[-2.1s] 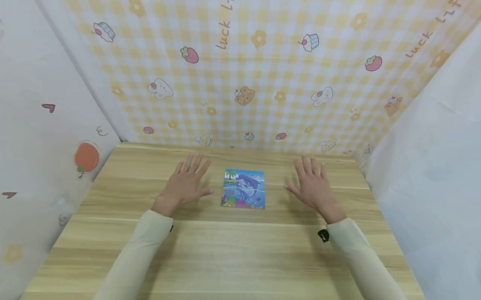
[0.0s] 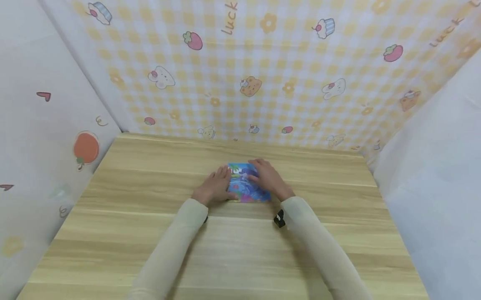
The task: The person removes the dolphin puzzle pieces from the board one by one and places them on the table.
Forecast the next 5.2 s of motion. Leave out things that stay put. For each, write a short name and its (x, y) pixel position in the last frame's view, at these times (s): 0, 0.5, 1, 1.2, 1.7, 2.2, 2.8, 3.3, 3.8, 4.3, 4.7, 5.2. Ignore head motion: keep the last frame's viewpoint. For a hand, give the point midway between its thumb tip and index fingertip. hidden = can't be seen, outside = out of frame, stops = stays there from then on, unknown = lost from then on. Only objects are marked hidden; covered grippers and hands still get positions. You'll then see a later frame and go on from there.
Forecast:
palm tree corner puzzle piece: (236, 170) (236, 170) (235, 169) (235, 169) (236, 169) (236, 169) (236, 168) (261, 166) (279, 171) stops
right hand: (245, 169) (236, 170) (236, 170) (235, 170) (236, 171) (238, 169) (239, 165) (262, 162) (280, 168) (282, 171) (282, 172) (274, 168)

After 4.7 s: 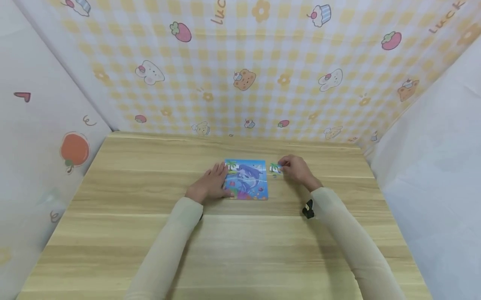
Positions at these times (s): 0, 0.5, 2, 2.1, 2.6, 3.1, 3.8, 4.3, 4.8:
right hand: (278, 167) (271, 164) (234, 169) (234, 168) (237, 168) stops

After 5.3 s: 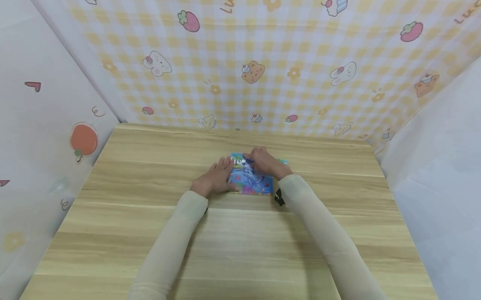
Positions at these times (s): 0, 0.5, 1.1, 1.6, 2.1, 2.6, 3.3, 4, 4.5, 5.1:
dolphin back edge puzzle piece: (249, 162) (251, 161) (251, 160) (269, 158) (291, 163) (295, 166) stops
right hand: (244, 159) (243, 163) (244, 160) (265, 160) (287, 166) (292, 169) (290, 166) (264, 166) stops

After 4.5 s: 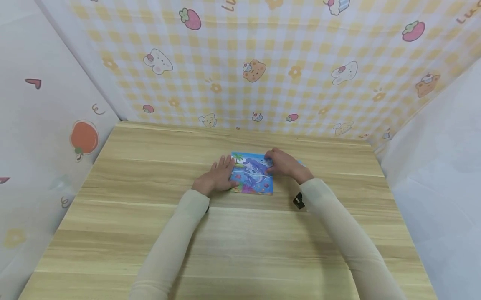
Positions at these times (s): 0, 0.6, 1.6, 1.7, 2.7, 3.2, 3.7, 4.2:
blue and purple corner puzzle piece: (267, 161) (267, 159) (276, 160) (278, 160) (301, 163) (310, 166) stops
right hand: (263, 165) (262, 164) (275, 160) (278, 160) (304, 163) (313, 166) stops

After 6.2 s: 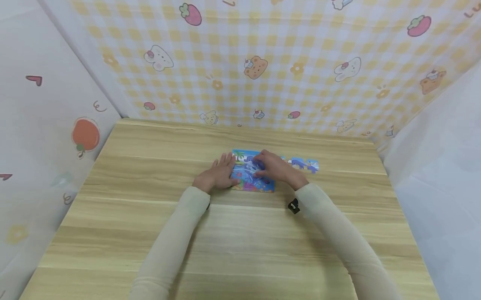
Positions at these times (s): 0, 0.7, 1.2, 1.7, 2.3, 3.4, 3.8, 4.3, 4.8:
blue water edge puzzle piece: (239, 168) (240, 169) (240, 168) (241, 169) (243, 169) (265, 173) (275, 173) (283, 175) (283, 175)
right hand: (250, 169) (240, 171) (241, 169) (242, 167) (245, 166) (270, 172) (278, 173) (287, 175) (287, 176)

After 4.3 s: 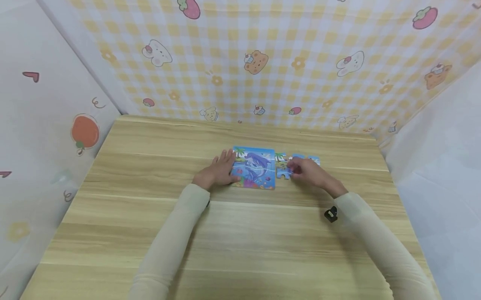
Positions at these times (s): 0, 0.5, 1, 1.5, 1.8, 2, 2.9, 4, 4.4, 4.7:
dolphin body center puzzle piece: (254, 167) (254, 167) (254, 167) (254, 167) (254, 167) (254, 167) (253, 163) (261, 164) (267, 164) (276, 168)
right hand: (288, 172) (288, 173) (286, 170) (268, 168) (258, 170) (255, 172) (253, 166) (263, 166) (269, 167) (278, 167)

